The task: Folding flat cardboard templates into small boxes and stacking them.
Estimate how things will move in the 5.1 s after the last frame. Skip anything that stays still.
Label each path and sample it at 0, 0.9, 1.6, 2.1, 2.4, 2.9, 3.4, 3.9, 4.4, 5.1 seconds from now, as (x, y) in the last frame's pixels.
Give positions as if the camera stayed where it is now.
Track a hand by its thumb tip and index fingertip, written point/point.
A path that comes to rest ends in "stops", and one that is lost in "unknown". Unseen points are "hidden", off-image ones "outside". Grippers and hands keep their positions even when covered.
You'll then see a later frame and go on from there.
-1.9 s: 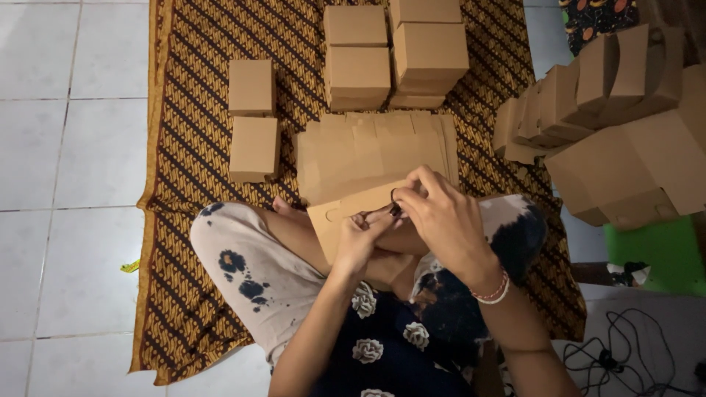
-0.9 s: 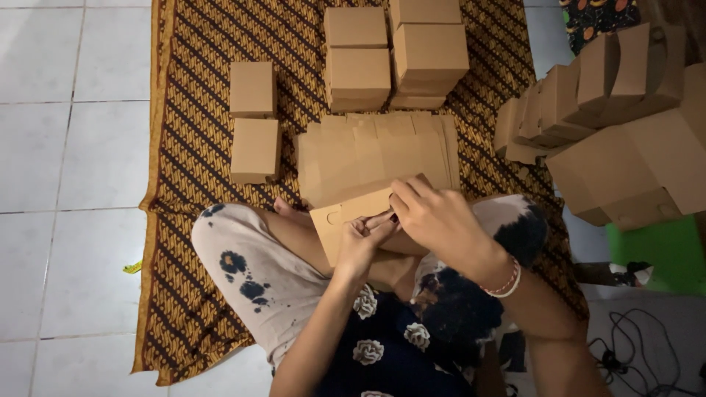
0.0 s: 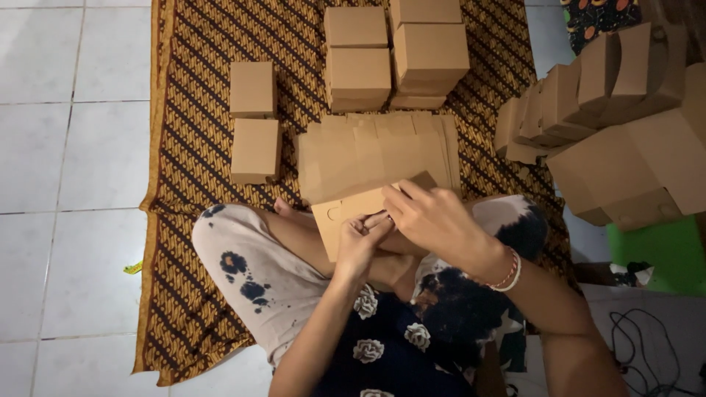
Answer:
brown cardboard box with scalloped lid: (359, 210) (355, 209) (353, 207) (348, 204) (365, 191) (387, 200) (395, 202) (392, 209) (389, 213) (378, 209)
left hand: (393, 222)/(389, 213) (389, 222)/(386, 210) (390, 219)/(388, 210) (374, 211)/(374, 211) (374, 208)/(368, 212) (336, 195)/(330, 212) (325, 201)/(329, 190) (318, 199)/(328, 191) (309, 190)/(324, 193) (385, 208)/(395, 202)
right hand: (403, 196)/(391, 193) (401, 192)/(395, 197) (400, 196)/(400, 203) (406, 208)/(397, 206) (402, 219)/(391, 214) (429, 204)/(442, 158) (446, 189)/(437, 169) (418, 200)/(448, 175) (448, 187)/(450, 179) (417, 193)/(413, 187)

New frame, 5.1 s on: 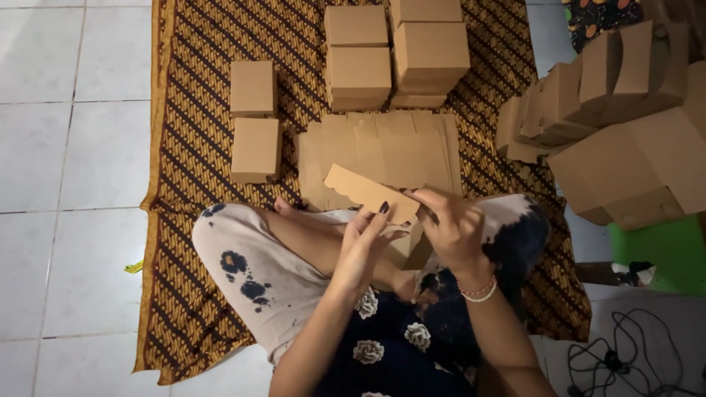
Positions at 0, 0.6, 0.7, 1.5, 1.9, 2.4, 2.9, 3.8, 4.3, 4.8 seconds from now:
brown cardboard box with scalloped lid: (377, 210) (365, 210) (365, 210) (365, 203) (362, 201) (366, 203) (366, 203) (367, 199) (367, 195) (363, 191)
left hand: (384, 209)/(395, 203) (385, 214)/(385, 213) (391, 220)/(386, 224) (378, 212)/(381, 205) (383, 210)/(387, 201) (390, 220)/(392, 203) (393, 219)/(392, 205) (393, 215)/(389, 203) (388, 213)/(380, 195) (387, 217)/(374, 193)
right hand: (417, 194)/(413, 187) (414, 195)/(414, 195) (414, 194)/(416, 195) (419, 192)/(421, 195) (408, 200)/(411, 203) (405, 197)/(408, 200) (406, 200)/(407, 202) (409, 203)/(407, 200) (404, 202)/(404, 201) (390, 209)/(385, 199)

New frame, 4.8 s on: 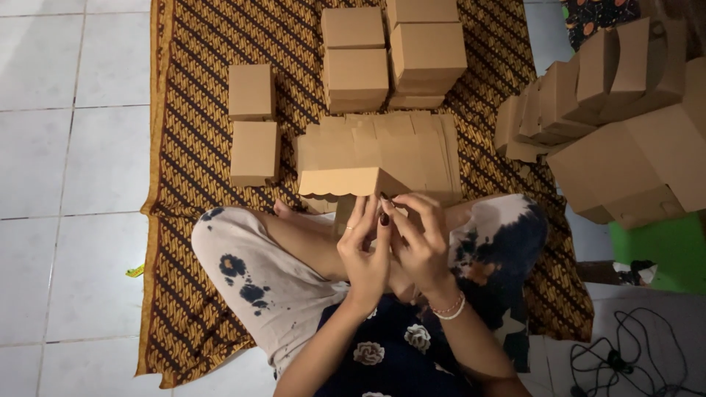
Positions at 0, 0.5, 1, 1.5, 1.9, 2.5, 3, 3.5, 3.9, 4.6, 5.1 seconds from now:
brown cardboard box with scalloped lid: (359, 193) (362, 196) (384, 215) (394, 190) (388, 197) (385, 198) (368, 211) (356, 207) (348, 201) (370, 187) (358, 184)
left hand: (383, 219)/(370, 195) (394, 227)/(396, 203) (380, 217)/(395, 200) (271, 216)/(267, 179) (326, 222)/(321, 203) (349, 225)/(329, 201) (342, 207)/(316, 179) (317, 197)/(297, 177) (311, 199)/(292, 184) (323, 199)/(304, 170) (326, 205)/(299, 176)
right hand: (386, 210)/(381, 201) (389, 205)/(402, 204) (432, 193)/(440, 193) (473, 183)/(499, 136) (461, 187)/(485, 136) (454, 198)/(464, 147) (428, 211)/(414, 183) (421, 217)/(391, 191) (405, 224)/(376, 197) (421, 216)/(396, 212) (375, 245)/(420, 194)

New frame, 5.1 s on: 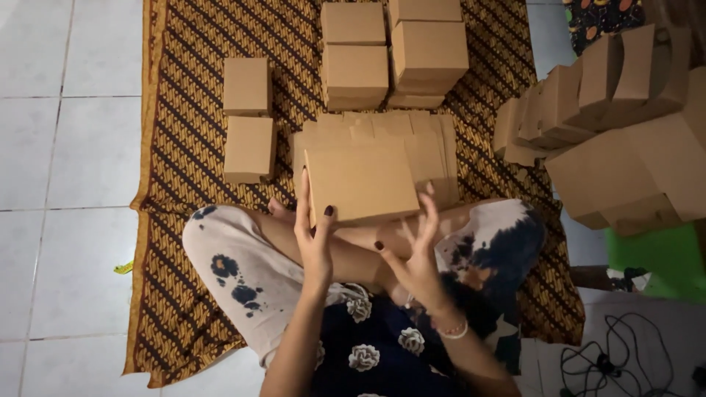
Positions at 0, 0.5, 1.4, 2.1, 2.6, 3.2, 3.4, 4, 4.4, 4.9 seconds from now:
brown cardboard box with scalloped lid: (361, 184) (374, 198) (350, 46) (354, 20) (355, 17) (361, 16) stops
brown cardboard box template: (375, 128) (375, 128) (375, 128) (375, 128) (375, 128) (375, 128) (375, 128) (375, 128) (385, 160) (391, 156)
left hand: (327, 204)/(300, 174) (373, 235)/(328, 190) (351, 231)/(349, 223) (349, 229)/(342, 220) (349, 228)/(344, 220) (351, 229)/(343, 217) (350, 231)/(343, 219) (354, 240)/(350, 230) stops
right hand: (376, 245)/(423, 195) (389, 227)/(398, 230) (359, 67)/(389, 80) (360, 32)/(365, 45) (361, 35)/(364, 40) (342, 110)/(347, 103) (358, 154)/(359, 145) (423, 183)/(433, 184) (420, 180)/(447, 168) (426, 179)/(425, 177)

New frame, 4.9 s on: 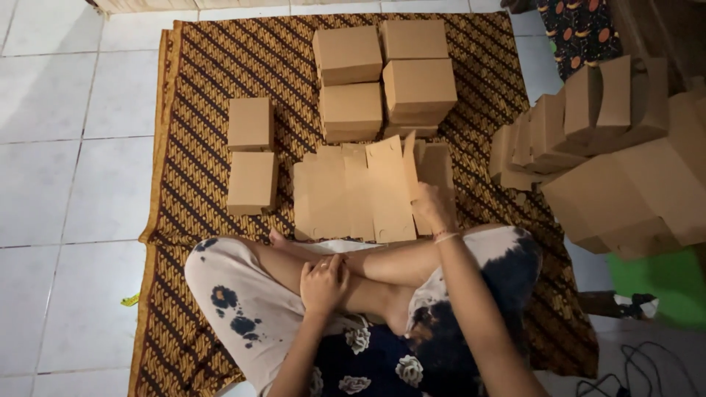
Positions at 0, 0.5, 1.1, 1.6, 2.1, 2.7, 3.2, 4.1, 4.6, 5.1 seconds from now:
brown cardboard box template: (362, 191) (353, 173) (302, 212) (317, 252) (357, 242) (336, 203) (340, 214) (329, 195) (332, 189) (334, 187)
left hand: (346, 267)/(342, 258) (346, 262)/(346, 248) (329, 246)/(268, 217) (302, 276)/(298, 233) (301, 282)/(323, 238) (309, 227)/(325, 243) (322, 225)/(315, 219) (363, 229)/(364, 210) (365, 224)/(366, 205) (369, 219)/(369, 206)
right hand: (415, 204)/(415, 202) (396, 185)/(402, 162) (344, 294)/(324, 250) (390, 199)/(402, 148) (398, 208)/(398, 205) (388, 197)/(383, 198) (394, 197)/(387, 195) (389, 201)/(389, 198) (384, 203)/(382, 201) (382, 204)/(380, 203)

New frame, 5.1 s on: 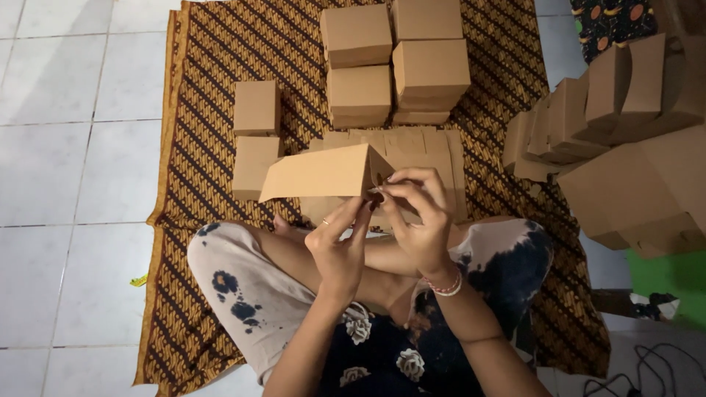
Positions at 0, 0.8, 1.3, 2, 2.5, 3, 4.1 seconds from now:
brown cardboard box template: (333, 174) (333, 170) (332, 173) (361, 184) (375, 190) (370, 193) (363, 209)
left hand: (367, 207)/(367, 193) (368, 206)/(362, 187) (371, 208)/(363, 185) (296, 206)/(310, 195) (373, 229)/(369, 213) (406, 249)/(385, 260) (414, 228)/(412, 230)
right hand: (380, 192)/(378, 191) (386, 189)/(387, 191) (372, 194)/(374, 193) (452, 160)/(449, 169) (457, 172)/(444, 154) (381, 241)/(388, 232) (408, 183)/(421, 189)

